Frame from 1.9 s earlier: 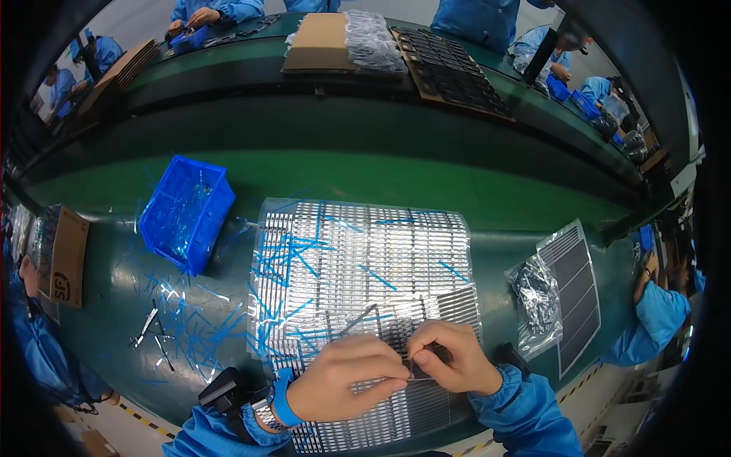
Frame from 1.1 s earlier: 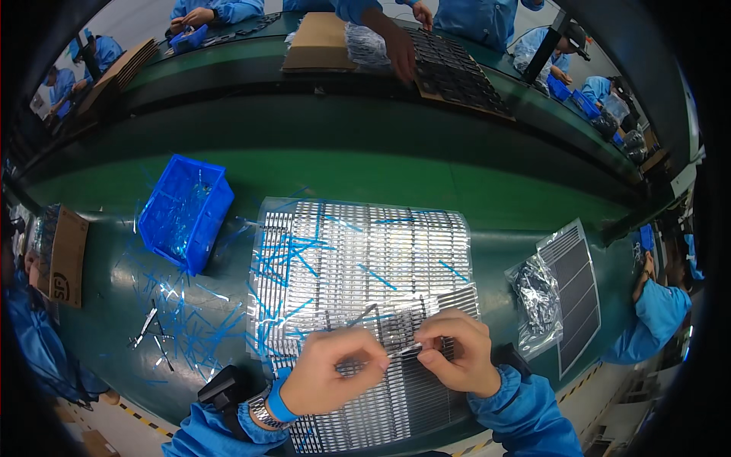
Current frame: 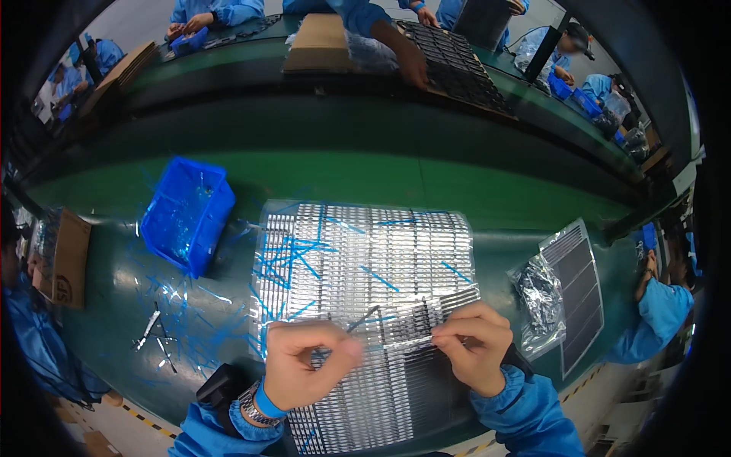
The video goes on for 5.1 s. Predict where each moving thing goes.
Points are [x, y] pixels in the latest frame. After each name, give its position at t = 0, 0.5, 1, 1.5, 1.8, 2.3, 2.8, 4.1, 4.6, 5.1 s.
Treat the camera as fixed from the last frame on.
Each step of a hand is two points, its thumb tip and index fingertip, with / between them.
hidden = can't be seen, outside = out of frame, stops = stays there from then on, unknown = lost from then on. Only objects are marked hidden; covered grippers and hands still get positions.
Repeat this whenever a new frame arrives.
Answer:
thin silver adhesive strip: [411, 342] [422, 333] [412, 332] [414, 335] [409, 337] [421, 335] [435, 357] [441, 353] [436, 353] [433, 352]
left hand: [349, 342]/[348, 356] [186, 248]/[194, 240] [216, 252]/[164, 209] [225, 256]/[163, 211] [184, 264]/[95, 232] [238, 282]/[200, 227] [390, 377]/[398, 360] unknown
right hand: [431, 339]/[435, 330] [437, 335]/[442, 326] [431, 332]/[436, 324] [432, 334]/[436, 326] [427, 336]/[431, 325] [435, 334]/[439, 328] [459, 352]/[461, 343] [459, 352]/[461, 340] [456, 352]/[458, 342] [451, 355]/[451, 343]

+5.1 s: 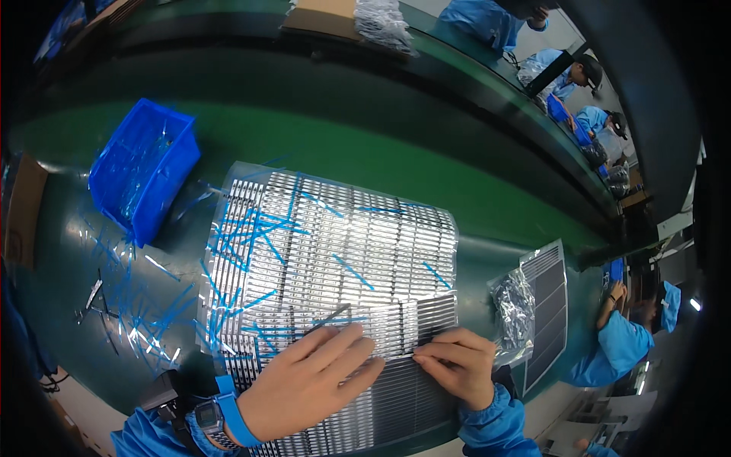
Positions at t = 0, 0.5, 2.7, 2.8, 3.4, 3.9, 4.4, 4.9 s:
thin silver adhesive strip: hidden hidden hidden hidden hidden [370, 315] [350, 354] [350, 358]
left hand: [355, 386]/[376, 367] [366, 403]/[388, 364] [325, 318]/[338, 303] [326, 317]/[340, 300] [329, 317]/[346, 298] [329, 338]/[324, 326] [337, 350]/[332, 346] [347, 360]/[340, 355]
right hand: [415, 361]/[417, 349] [415, 361]/[416, 349] [361, 311]/[364, 301] [368, 309]/[371, 302] [372, 305]/[375, 301] [374, 323]/[383, 314] [351, 360]/[364, 339] [355, 358]/[361, 346]

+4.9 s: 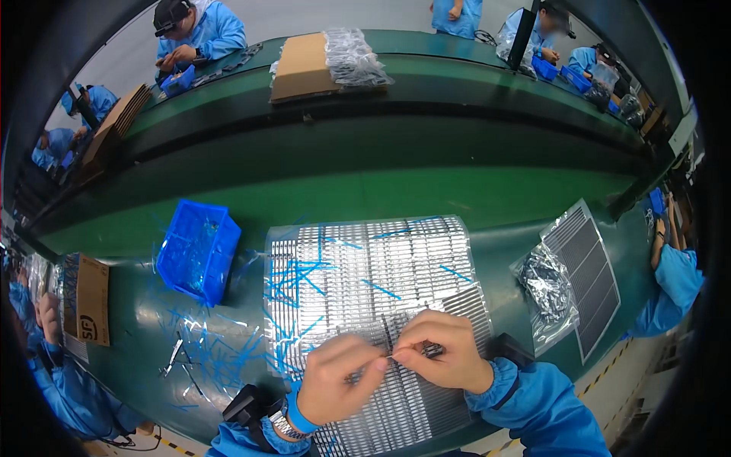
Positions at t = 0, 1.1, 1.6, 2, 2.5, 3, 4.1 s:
left hand: [386, 359]/[382, 357] [384, 362]/[382, 355] [389, 376]/[393, 365] [386, 378]/[386, 366] [383, 380]/[384, 374] [367, 359]/[371, 359] [370, 361]/[371, 360]

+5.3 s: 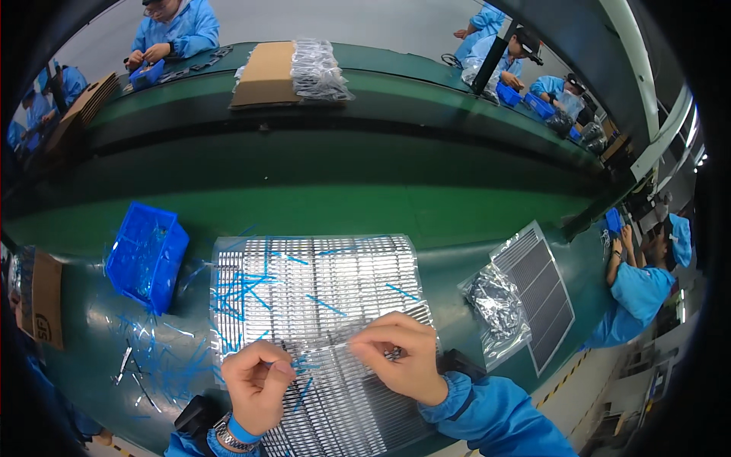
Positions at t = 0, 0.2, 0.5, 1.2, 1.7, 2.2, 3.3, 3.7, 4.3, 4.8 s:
thin silver adhesive strip: [335, 345] [339, 332] [351, 326] [339, 327] [369, 322] [389, 374] stops
thin blue backing film strip: [299, 366] [297, 377] [143, 399] hidden hidden hidden hidden hidden hidden hidden
left hand: [288, 358]/[288, 369] [285, 370]/[279, 374] [133, 424]/[141, 412] [110, 346]/[76, 319] [339, 392]/[344, 379] [349, 402]/[360, 387] [350, 402]/[360, 389] [350, 403]/[359, 390] [354, 404]/[368, 387] [352, 404]/[364, 386]
right hand: [356, 345]/[355, 337] [357, 334]/[359, 328] [369, 331]/[371, 324] [354, 329]/[356, 325] [386, 326]/[389, 319] [412, 369]/[412, 359] [417, 370]/[415, 360] unknown

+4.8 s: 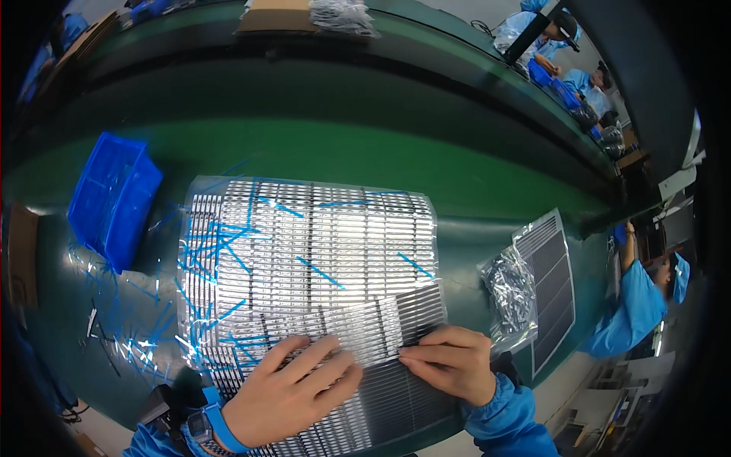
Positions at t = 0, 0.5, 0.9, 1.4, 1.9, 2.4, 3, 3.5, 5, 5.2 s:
left hand: [339, 394]/[356, 375] [360, 396]/[381, 362] [362, 403]/[382, 360] [365, 406]/[391, 362] [369, 406]/[392, 364] [365, 406]/[388, 364] [356, 426]/[373, 380] [333, 408]/[367, 360] [137, 378]/[112, 346] [136, 376]/[113, 343]
right hand: [407, 361]/[403, 350] [404, 362]/[402, 352] [404, 362]/[402, 347] [404, 357]/[409, 339] [409, 354]/[410, 339] [410, 352]/[411, 340] [402, 348]/[404, 340] [411, 343]/[414, 332] [408, 352]/[419, 333] [408, 355]/[419, 335]

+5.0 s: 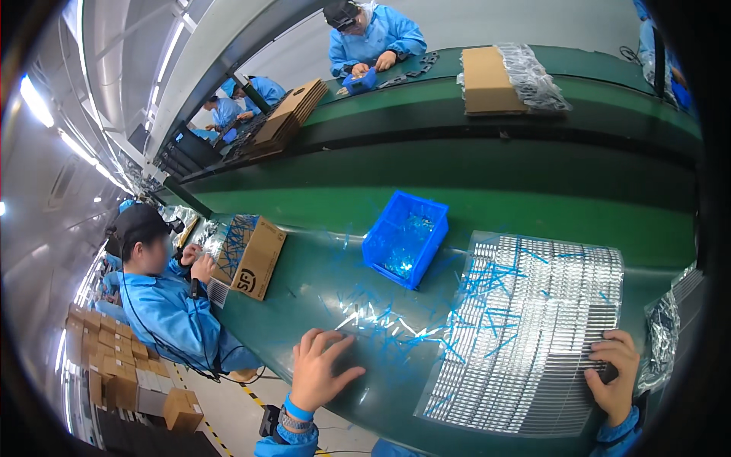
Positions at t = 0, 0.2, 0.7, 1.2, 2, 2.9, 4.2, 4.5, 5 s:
thin silver adhesive strip: hidden hidden hidden hidden [549, 368] [556, 391] [556, 368] [560, 364] [572, 347]
left hand: [360, 369]/[351, 342] [357, 368]/[350, 340] [355, 365]/[354, 343] [392, 361]/[398, 365] [542, 371]/[543, 365] [547, 393]/[551, 385] [539, 378]/[536, 377] [537, 375]/[532, 373] [431, 276]/[416, 238]
right hand: [585, 374]/[596, 358] [584, 375]/[596, 359] [582, 373]/[594, 358] [591, 371]/[600, 357] [551, 371]/[554, 362] [556, 388]/[557, 384] [565, 370]/[571, 357] [571, 364]/[574, 355] [582, 346]/[587, 338]

